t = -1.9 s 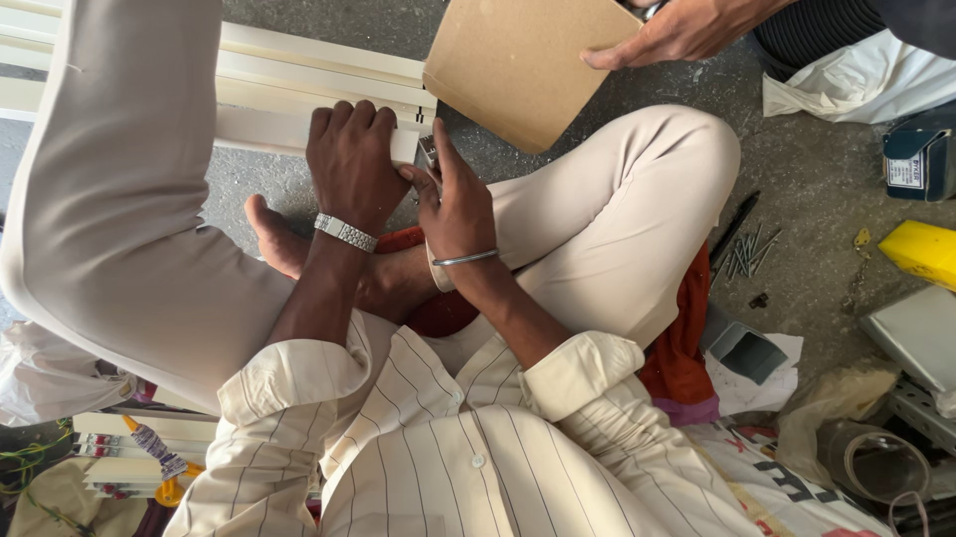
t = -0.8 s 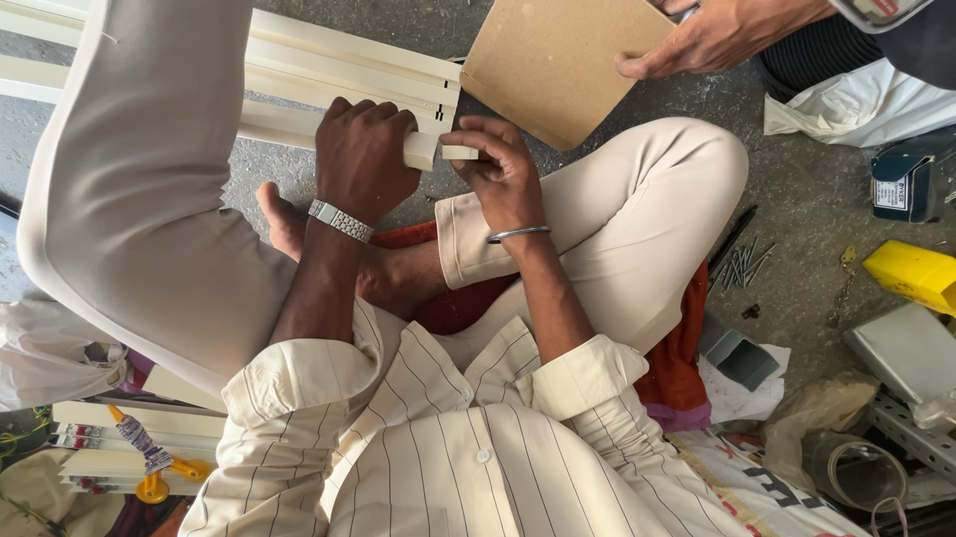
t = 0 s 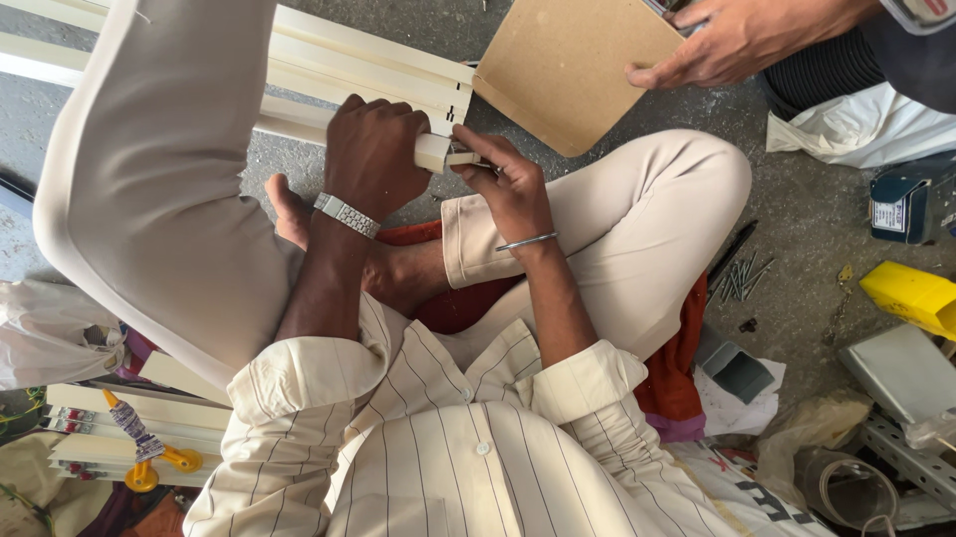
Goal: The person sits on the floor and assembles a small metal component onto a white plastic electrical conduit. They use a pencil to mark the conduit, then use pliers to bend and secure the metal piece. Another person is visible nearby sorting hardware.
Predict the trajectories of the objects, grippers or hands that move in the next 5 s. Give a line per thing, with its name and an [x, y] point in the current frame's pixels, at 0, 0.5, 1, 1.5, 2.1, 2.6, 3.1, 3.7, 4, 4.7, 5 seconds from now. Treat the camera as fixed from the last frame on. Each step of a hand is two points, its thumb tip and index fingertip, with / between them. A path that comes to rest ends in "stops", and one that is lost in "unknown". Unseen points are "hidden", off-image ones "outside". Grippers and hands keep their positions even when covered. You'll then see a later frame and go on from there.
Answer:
right hand: [460, 171]/[455, 130] [483, 146]/[453, 136] [481, 151]/[454, 139] [478, 151]/[453, 145] [478, 147]/[451, 142] [493, 141]/[466, 128] [471, 149]/[465, 129] [460, 155]/[457, 137] stops

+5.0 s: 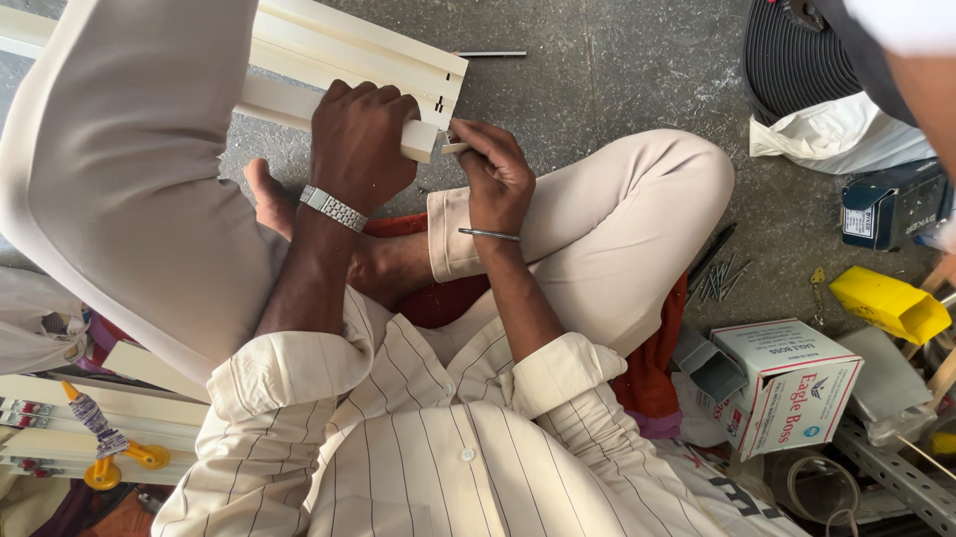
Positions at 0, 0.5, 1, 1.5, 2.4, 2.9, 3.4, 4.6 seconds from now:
small metal and white plastic fitting: [454, 145] [451, 143] [453, 137] [453, 141] [453, 139] [483, 127] [465, 123] [461, 132]
left hand: [402, 142]/[409, 129] [406, 143]/[411, 128] [414, 146]/[413, 130] [420, 148]/[417, 132] [420, 150]/[418, 133] [406, 143]/[417, 125] stops
right hand: [462, 154]/[461, 125] [455, 161]/[456, 126] [484, 131]/[455, 103] [490, 137]/[444, 126] [486, 130]/[443, 126] [517, 128]/[472, 111] [486, 132]/[479, 104] [457, 153]/[478, 118]

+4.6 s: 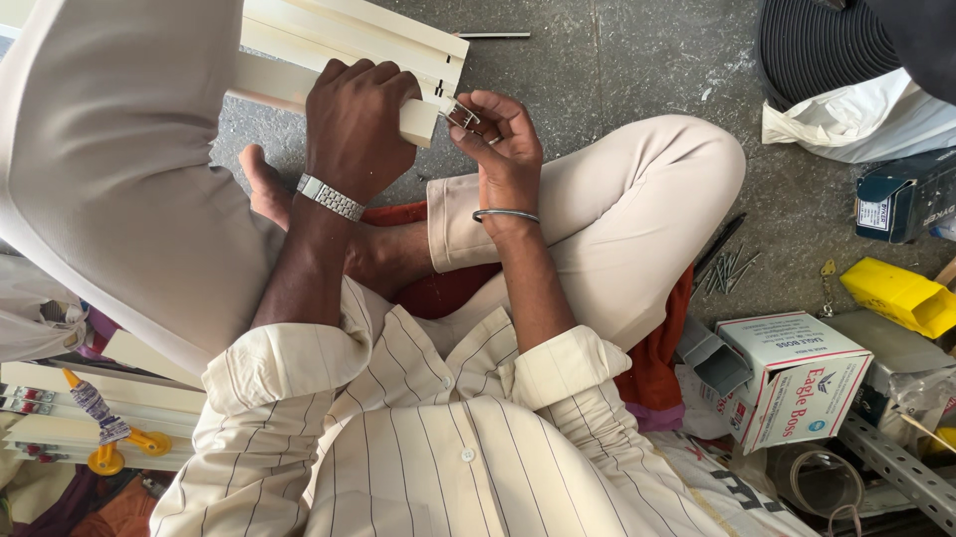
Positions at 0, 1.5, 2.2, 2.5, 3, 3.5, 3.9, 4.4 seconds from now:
small metal and white plastic fitting: [459, 113] [452, 112] [455, 113] [466, 103] [461, 132] [450, 127] stops
right hand: [455, 135]/[477, 98] [462, 116]/[468, 91] [491, 104]/[452, 97] [485, 113]/[480, 92] [469, 132]/[465, 109] [450, 143]/[461, 103] [433, 149]/[443, 114] [441, 140]/[447, 111]

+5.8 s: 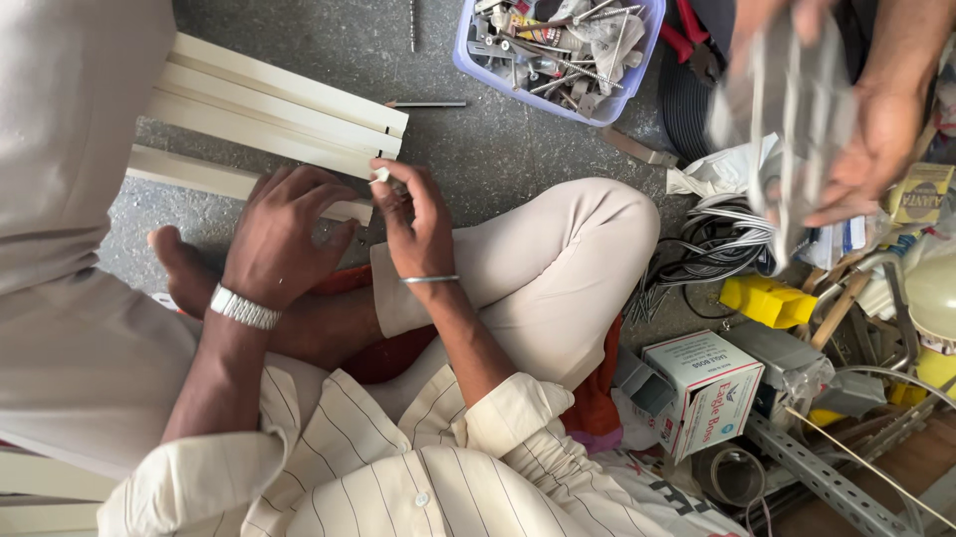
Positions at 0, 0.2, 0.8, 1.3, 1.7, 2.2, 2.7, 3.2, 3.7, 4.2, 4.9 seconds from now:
small metal and white plastic fitting: [381, 175] [362, 175] [368, 159] [334, 167] [338, 158] [345, 156] [319, 144] [320, 143] [322, 157] [312, 163] [316, 199]
red-handled pliers: [692, 43] [692, 43] [692, 43] [692, 43] [679, 6] [678, 37] [702, 132] [420, 280] [419, 200] [375, 245] [369, 230]
left hand: [350, 228]/[349, 198] [356, 211]/[350, 173] [366, 197]/[362, 161] [313, 163]/[351, 152] [320, 151]/[354, 139] [329, 140]/[350, 150] [301, 134]/[327, 142] [304, 128]/[324, 137] [305, 142]/[325, 147] [282, 132]/[310, 159] [287, 159]/[300, 190]
right hand: [375, 185]/[375, 165] [359, 191]/[364, 163] [366, 174]/[368, 152] [695, 76]/[706, 58] [660, 38]/outside [659, 66]/[678, 61] [711, 136]/[709, 106] [448, 311]/[426, 301] [405, 220]/[399, 171] [373, 266]/[380, 234] [381, 241]/[379, 198]

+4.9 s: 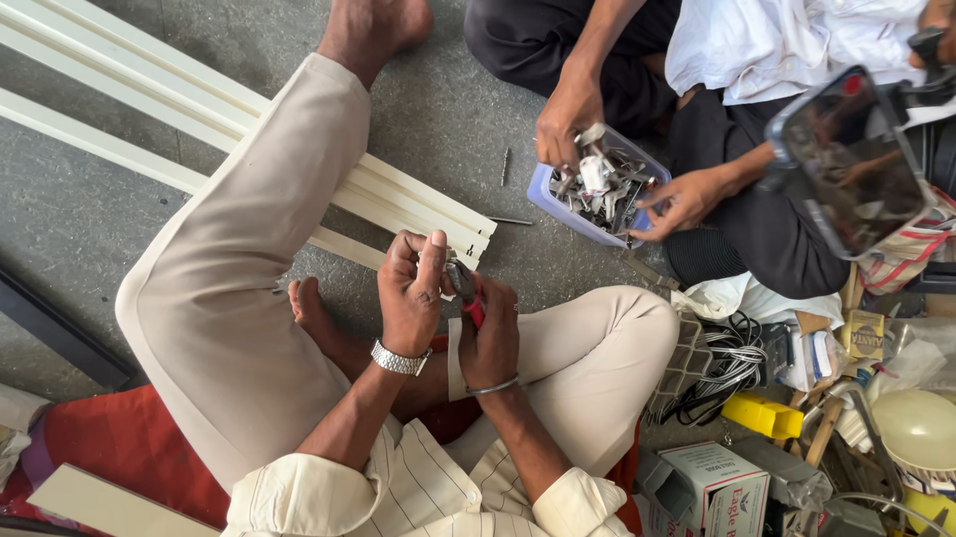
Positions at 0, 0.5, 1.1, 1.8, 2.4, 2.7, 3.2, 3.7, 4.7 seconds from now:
small metal and white plastic fitting: [447, 267] [421, 264] hidden hidden hidden hidden hidden hidden [432, 232]
red-handled pliers: [471, 295] [461, 302] [457, 307] [456, 297] [455, 297] [454, 297] [453, 291] [450, 287] [445, 281]
left hand: [437, 238]/[434, 261] [452, 235]/[430, 260] [441, 231]/[423, 264] [427, 220]/[417, 260] [426, 220]/[419, 259] [429, 219]/[419, 258] [423, 214]/[410, 257] [415, 210]/[403, 257] [429, 214]/[419, 246]
right hand: [467, 309]/[478, 274] [458, 306]/[469, 288] [451, 307]/[465, 298] [454, 306]/[468, 296] [445, 304]/[461, 295] [444, 303]/[461, 297] [455, 308]/[461, 280] [459, 312]/[455, 268] [438, 297]/[432, 288]

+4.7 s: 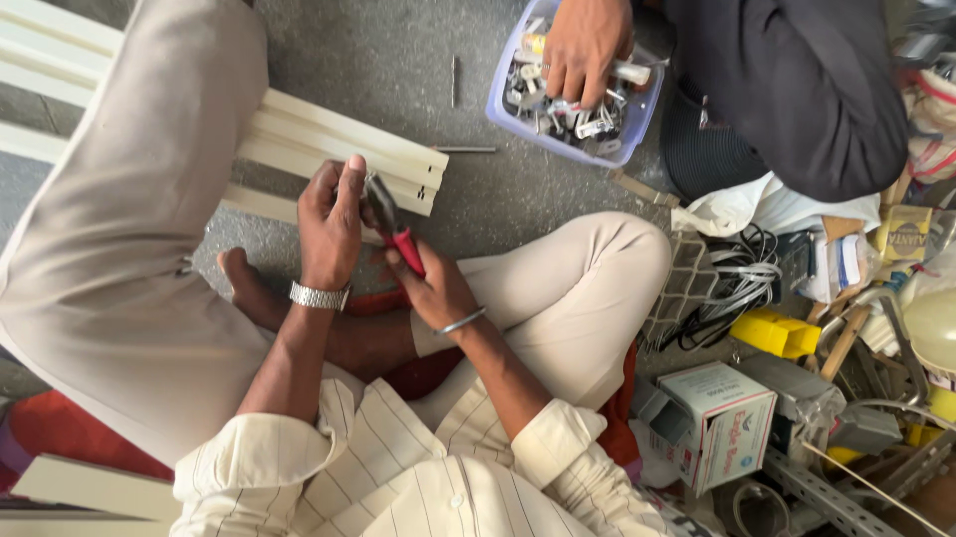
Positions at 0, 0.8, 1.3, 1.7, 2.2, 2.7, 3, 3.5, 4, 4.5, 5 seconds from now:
left hand: [355, 161]/[355, 200] [370, 168]/[364, 169] [367, 172]/[350, 157] [369, 175]/[353, 169] [358, 173]/[343, 173] [342, 166]/[341, 162] [344, 174]/[354, 161] [359, 173]/[368, 166] [346, 186]/[362, 176] [339, 170]/[353, 164] [339, 170]/[353, 164]

